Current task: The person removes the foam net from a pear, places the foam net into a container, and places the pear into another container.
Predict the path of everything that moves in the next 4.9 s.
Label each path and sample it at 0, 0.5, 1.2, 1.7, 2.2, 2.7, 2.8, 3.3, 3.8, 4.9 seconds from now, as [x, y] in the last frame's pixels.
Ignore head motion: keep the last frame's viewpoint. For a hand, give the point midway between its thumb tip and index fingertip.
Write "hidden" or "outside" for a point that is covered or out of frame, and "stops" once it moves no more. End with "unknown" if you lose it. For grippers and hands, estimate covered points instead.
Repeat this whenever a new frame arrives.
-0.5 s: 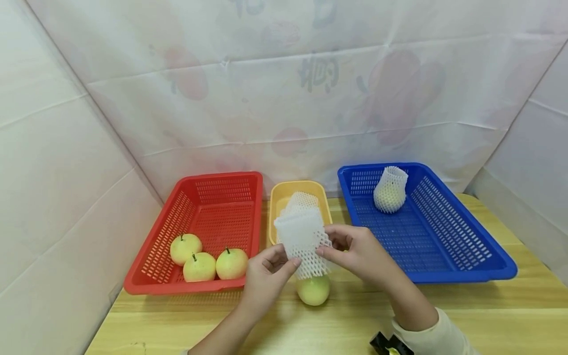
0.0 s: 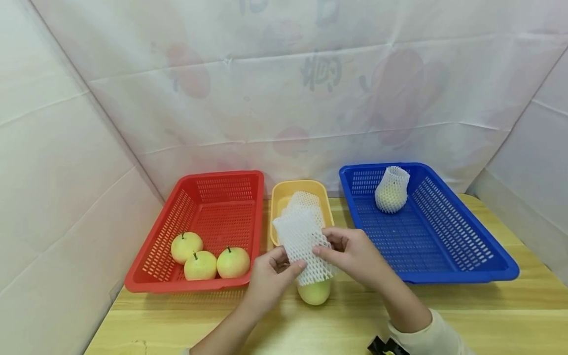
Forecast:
yellow pear: [314, 291] [316, 288] [306, 294] [307, 293] [307, 292] [307, 293] [306, 293] [297, 286] stops
white foam net: [304, 249] [316, 223] [293, 212] [290, 214] [289, 218] [290, 208] [292, 200] [297, 185] [293, 192] [296, 198]
left hand: [309, 260] [328, 281] [317, 288] [318, 286] [317, 287] [318, 287] [318, 286] [308, 279] stops
right hand: [319, 251] [329, 224] [308, 203] [297, 216] [294, 224] [302, 205] [306, 198] [305, 195] [303, 198] [294, 219]

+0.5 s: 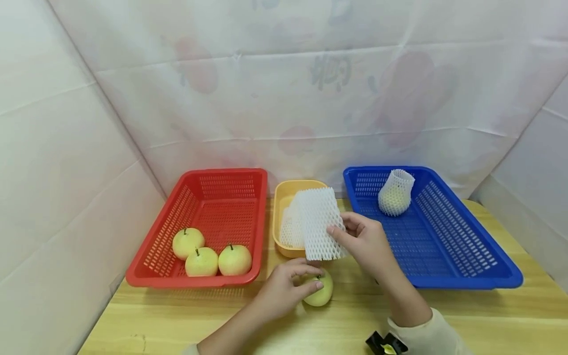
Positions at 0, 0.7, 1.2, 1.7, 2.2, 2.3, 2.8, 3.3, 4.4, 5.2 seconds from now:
yellow pear: [318, 289] [308, 295] [309, 293] [309, 293] [309, 294] [308, 294] [299, 286] stops
white foam net: [321, 224] [297, 212] [294, 214] [292, 217] [294, 208] [296, 200] [301, 184] [297, 192] [299, 197] [299, 197]
left hand: [330, 282] [319, 288] [320, 287] [319, 288] [320, 288] [320, 287] [310, 280] stops
right hand: [332, 225] [312, 203] [300, 216] [296, 224] [305, 205] [309, 198] [309, 195] [306, 198] [296, 219] [292, 216]

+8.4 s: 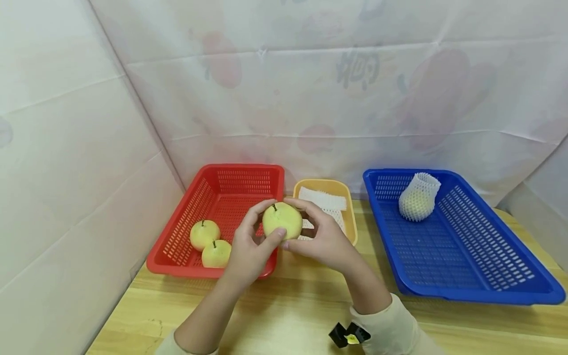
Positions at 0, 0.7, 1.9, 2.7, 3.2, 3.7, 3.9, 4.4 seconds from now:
yellow pear: [282, 223] [254, 208] [236, 210] [239, 222] [244, 228] stops
left hand: [284, 216] [258, 199] [245, 205] [247, 219] stops
right hand: [285, 222] [257, 207] [244, 215] [242, 230] [241, 242] [241, 240] [240, 240] [248, 220]

